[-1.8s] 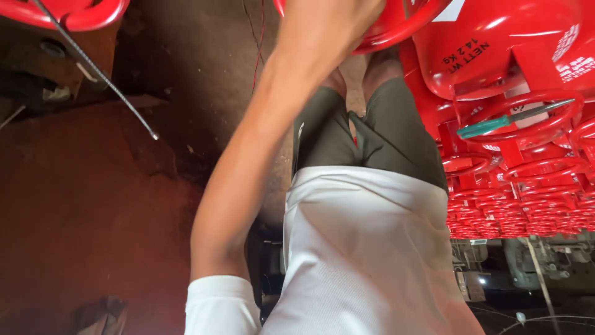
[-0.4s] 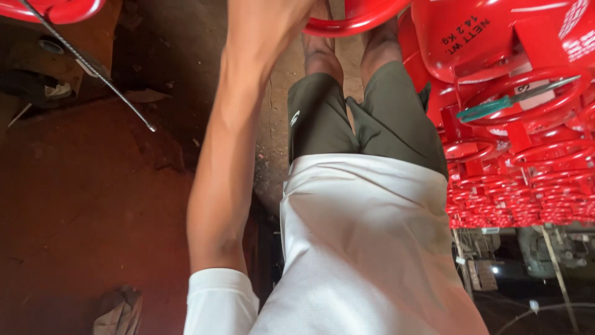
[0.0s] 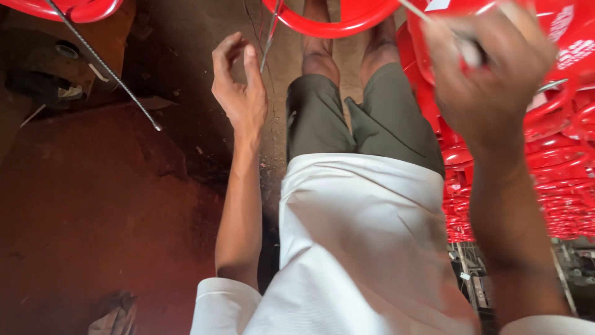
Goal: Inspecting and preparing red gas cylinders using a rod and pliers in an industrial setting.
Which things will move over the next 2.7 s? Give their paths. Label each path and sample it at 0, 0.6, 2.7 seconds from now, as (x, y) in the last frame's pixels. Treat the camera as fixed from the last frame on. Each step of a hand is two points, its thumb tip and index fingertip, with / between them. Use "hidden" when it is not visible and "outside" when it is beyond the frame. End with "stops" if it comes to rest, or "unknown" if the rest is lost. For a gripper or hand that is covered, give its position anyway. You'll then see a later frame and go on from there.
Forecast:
light probe with red wire and taped handle: (271, 33) (257, 37) outside
thin metal rod: (423, 17) (538, 86) hidden
left hand: (248, 48)/(237, 36) (267, 63)/(251, 55) outside/(9, 254)
right hand: (444, 45)/(448, 50) (477, 112)/(482, 111) unknown

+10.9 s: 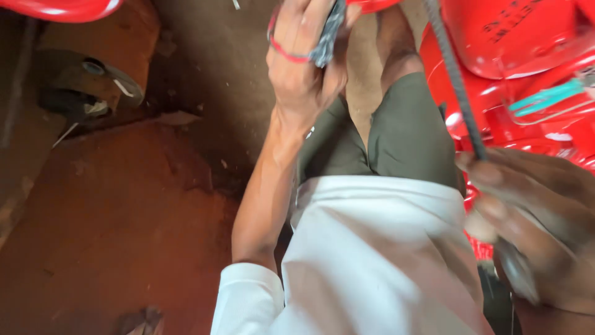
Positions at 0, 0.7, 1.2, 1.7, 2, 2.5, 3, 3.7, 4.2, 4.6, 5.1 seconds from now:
light probe with red wire and taped handle: (328, 33) (292, 36) (310, 69) (322, 74) (313, 30) (313, 40) (312, 48) (319, 181) (134, 96) outside outside
ribbed steel rod: hidden (585, 255) hidden hidden hidden (447, 41) outside hidden (537, 241) (521, 283) hidden
left hand: (340, 20)/outside (335, 150)/(307, 144) (367, 314)/outside (379, 329)/outside (371, 292)/outside (380, 318)/outside outside unknown

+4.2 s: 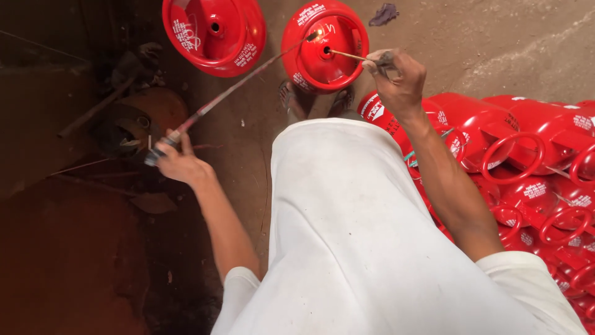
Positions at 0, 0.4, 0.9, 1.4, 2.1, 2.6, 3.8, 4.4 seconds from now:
light probe with red wire and taped handle: (237, 87) (282, 98) (293, 92) (302, 110) stops
ribbed steel rod: (358, 58) (358, 67) (377, 68) (354, 133) (331, 115) (351, 105) (346, 97) (340, 96)
thin metal rod: (560, 172) (560, 172) (560, 172) hidden hidden (485, 142) (370, 102) (374, 100)
left hand: (157, 145)/(166, 139) (227, 172)/(235, 166) (252, 149)/(254, 154) (358, 78)/(364, 68) (362, 78)/(365, 72) (352, 86)/(359, 71) (349, 93)/(347, 80) (344, 91)/(344, 79)
right hand: (364, 62)/(373, 60) (374, 79)/(385, 76) (390, 94)/(404, 90) (394, 144)/(405, 125) (431, 192)/(429, 191) (469, 156)/(465, 159) (379, 121)/(379, 115) (378, 116)/(378, 108)

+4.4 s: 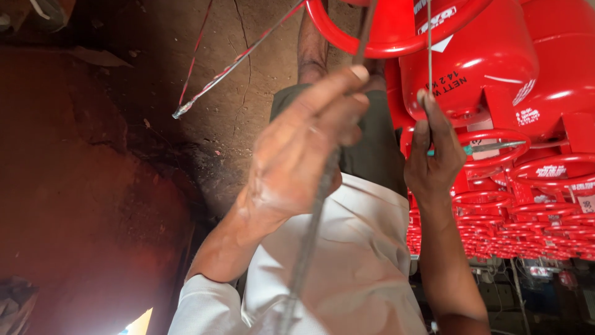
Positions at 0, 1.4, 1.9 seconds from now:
ribbed steel rod: (329, 167) (360, 159) (355, 165)
thin metal rod: (430, 56) (416, 33) (399, 20)
left hand: (346, 123)/(357, 98) (360, 133)/(380, 105) (366, 131)/(376, 110)
right hand: (422, 119)/(430, 95) (405, 100)/(416, 70) (390, 68)/(400, 26)

